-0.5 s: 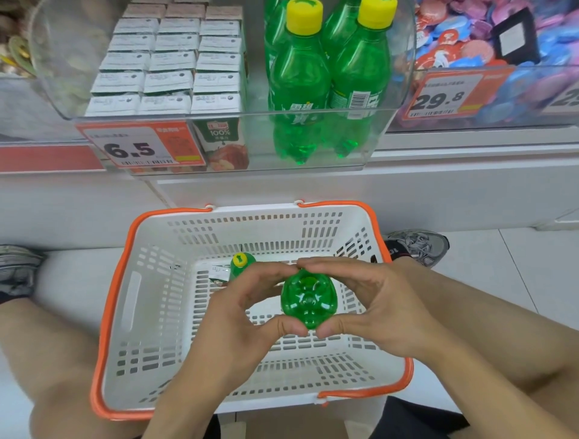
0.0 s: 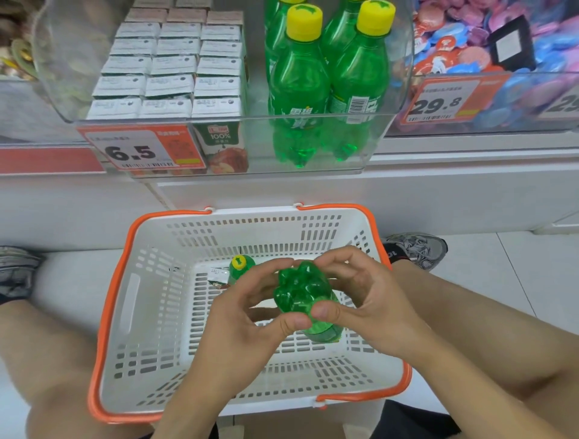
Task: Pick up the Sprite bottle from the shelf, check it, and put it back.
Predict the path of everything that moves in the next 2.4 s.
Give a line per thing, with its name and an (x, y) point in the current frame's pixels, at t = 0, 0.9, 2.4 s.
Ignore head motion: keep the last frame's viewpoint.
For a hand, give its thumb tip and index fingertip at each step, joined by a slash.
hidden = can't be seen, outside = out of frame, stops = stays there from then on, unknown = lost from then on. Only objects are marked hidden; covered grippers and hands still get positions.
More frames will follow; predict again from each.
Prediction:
green Sprite bottle with yellow cap: (308, 300) outside (337, 8)
left hand: (320, 322)/(300, 267) (329, 6)/outside (341, 16)/(336, 20)
right hand: (309, 304)/(314, 265) outside outside

